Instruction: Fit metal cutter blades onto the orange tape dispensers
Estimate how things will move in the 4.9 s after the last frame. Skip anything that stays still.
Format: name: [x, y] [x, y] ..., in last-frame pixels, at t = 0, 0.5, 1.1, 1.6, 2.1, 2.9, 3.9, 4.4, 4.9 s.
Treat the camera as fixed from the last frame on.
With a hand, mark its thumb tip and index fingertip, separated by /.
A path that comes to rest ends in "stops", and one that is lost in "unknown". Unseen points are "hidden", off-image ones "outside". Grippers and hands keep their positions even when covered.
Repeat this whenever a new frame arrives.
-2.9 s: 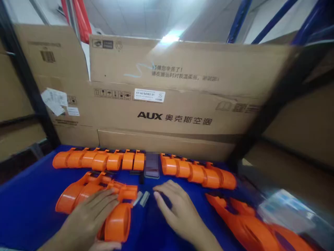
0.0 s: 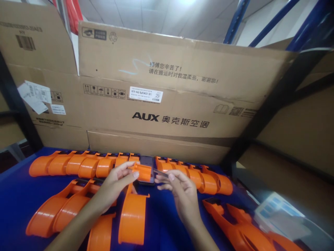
orange tape dispenser: [134, 209] [134, 212] [135, 212] [144, 214] [145, 216] [144, 212] [132, 195] [138, 209] [139, 213]
metal cutter blade: [161, 174] [164, 180] [160, 175] [167, 175] [164, 176] [156, 170] [136, 158] [144, 166] [147, 169]
black plastic roller: hidden hidden hidden hidden hidden hidden hidden [145, 188] [165, 170]
left hand: [138, 171]/[138, 162] [140, 174]/[140, 164] [140, 175]/[141, 166] [144, 181]/[144, 169] [146, 183]/[145, 169] [144, 178]/[144, 163] [130, 160]/[131, 154] [138, 171]/[138, 162] [145, 182]/[145, 167]
right hand: [169, 174]/[165, 174] [165, 173]/[167, 177] [159, 176]/[161, 178] [162, 174]/[161, 174] [159, 176]/[160, 176] [170, 174]/[165, 179] [135, 202]/[131, 189] [152, 191]/[151, 193] [166, 176]/[167, 166]

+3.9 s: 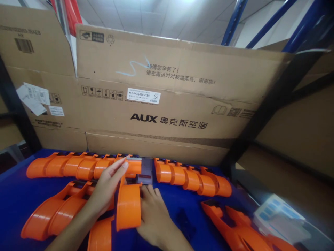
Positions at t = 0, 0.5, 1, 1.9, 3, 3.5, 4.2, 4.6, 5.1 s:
orange tape dispenser: [129, 197] [135, 211] [136, 216] [136, 220] [131, 223] stops
metal cutter blade: [134, 159] [142, 167] [144, 171] [145, 174] [144, 175] [141, 174] stops
black plastic roller: hidden [142, 189] [163, 172] [144, 180] [142, 180] stops
blue plastic side cover: [183, 217] hidden hidden hidden hidden [164, 204] [152, 184] [150, 185] [146, 191]
left hand: [127, 161]/[129, 155] [136, 173]/[136, 164] [142, 183]/[143, 168] [141, 187]/[145, 172] [138, 186]/[141, 172] [142, 188]/[143, 175] [142, 182]/[140, 175] stops
right hand: [133, 204]/[129, 191] [150, 193]/[149, 195] [163, 177]/[164, 168] [167, 175]/[164, 180] [167, 205]/[167, 196] [165, 209]/[162, 199] [154, 185]/[158, 187] [152, 188]/[153, 194] [150, 190]/[152, 199]

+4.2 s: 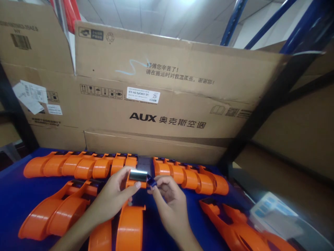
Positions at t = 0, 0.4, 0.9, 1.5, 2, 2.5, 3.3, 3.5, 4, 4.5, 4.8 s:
orange tape dispenser: [130, 219] [132, 219] [132, 220] [128, 229] [133, 228] [132, 229] [134, 234] [135, 234] [134, 216] [144, 210] [153, 205]
blue plastic side cover: [151, 183] [150, 184] [146, 190] [150, 194] [147, 195] [144, 192] [144, 195] [147, 198] [133, 175] [136, 181] [145, 183]
left hand: [141, 181]/[140, 174] [142, 182]/[141, 174] [141, 183]/[140, 173] [145, 195]/[144, 168] [147, 198]/[150, 179] [144, 191]/[147, 174] [142, 195]/[148, 184] [143, 198]/[148, 186] [134, 173]/[145, 170] [136, 182]/[139, 167] [141, 186]/[139, 165]
right hand: [153, 184]/[158, 186] [151, 187]/[152, 193] [149, 189]/[151, 198] [159, 184]/[154, 171] [152, 189]/[152, 181] [155, 180]/[153, 185] [163, 195]/[160, 195] [160, 188]/[164, 188] [154, 186]/[149, 187] [161, 182]/[158, 174] [158, 191]/[159, 177]

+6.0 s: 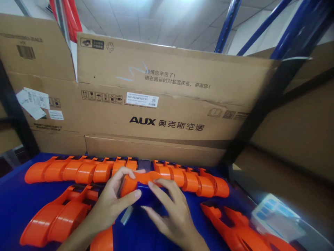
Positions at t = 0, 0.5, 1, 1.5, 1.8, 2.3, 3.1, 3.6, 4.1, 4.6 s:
orange tape dispenser: [144, 183] [141, 181] [141, 181] [141, 180] [156, 206] [147, 195] hidden hidden [211, 233] [211, 233]
orange tape dispenser: [103, 240] [103, 240] [103, 240] [103, 240] [103, 240] [103, 240] [103, 240] [106, 248] outside [143, 234]
black plastic roller: hidden hidden hidden hidden [138, 183] [125, 168] hidden hidden hidden hidden
blue plastic side cover: [146, 194] [145, 194] [145, 193] [145, 193] [152, 189] [138, 178] hidden hidden hidden hidden
left hand: [139, 189]/[134, 178] [139, 190]/[132, 180] [139, 189]/[132, 179] [139, 190]/[132, 178] [141, 207]/[140, 168] [131, 171]/[130, 171] [129, 213]/[131, 193] outside/[124, 241] outside [135, 205]/[134, 181]
right hand: [149, 202]/[150, 182] [150, 201]/[151, 182] [151, 203]/[152, 184] [149, 205]/[152, 184] [162, 194]/[154, 180] [151, 226]/[157, 180] unknown

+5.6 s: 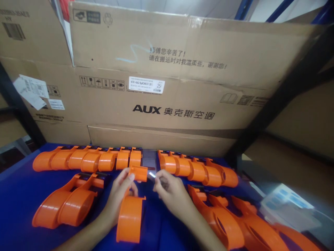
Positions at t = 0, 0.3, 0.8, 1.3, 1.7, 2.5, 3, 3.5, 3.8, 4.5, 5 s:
orange tape dispenser: [131, 211] [137, 213] [138, 213] [140, 213] [138, 215] [135, 214] [135, 212] [136, 213] [139, 212] [140, 213] [140, 217]
metal cutter blade: [152, 176] [157, 170] [156, 171] [156, 173] [158, 173] [157, 173] [156, 172] [156, 173] [156, 171] [151, 172] [145, 172]
left hand: [135, 173]/[135, 179] [139, 175]/[141, 179] [140, 175]/[141, 176] [141, 176]/[142, 173] [141, 176]/[143, 172] [140, 172]/[141, 177] [138, 171]/[141, 175] [140, 174]/[144, 177] [140, 174]/[143, 173] [141, 176]/[144, 173] [145, 179]/[148, 173]
right hand: [154, 179]/[155, 184] [163, 166]/[161, 174] [161, 168]/[160, 172] [162, 170]/[160, 174] [163, 169]/[161, 173] [163, 169]/[159, 172] [162, 169]/[157, 176] [160, 170]/[156, 178] [163, 168]/[159, 167] [163, 169]/[160, 182] [153, 178]/[149, 167]

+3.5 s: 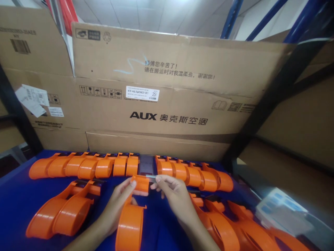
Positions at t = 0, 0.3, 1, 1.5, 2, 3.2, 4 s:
orange tape dispenser: [131, 218] [134, 217] [136, 219] [137, 221] [117, 212] [140, 223] [139, 228]
metal cutter blade: [151, 178] [152, 176] [147, 177] [141, 178] [127, 165] [138, 177] [144, 181]
black plastic roller: hidden hidden hidden hidden hidden [147, 181] [143, 186]
left hand: [136, 179]/[140, 183] [136, 180]/[140, 179] [137, 182]/[141, 178] [141, 185]/[144, 179] [121, 172]/[122, 179] [143, 189]/[143, 180] [143, 193]/[143, 184]
right hand: [156, 175]/[153, 184] [159, 173]/[155, 172] [158, 174]/[156, 188] [148, 183]/[145, 172] [128, 213]/[122, 199] [153, 184]/[147, 176] [168, 185]/[168, 194]

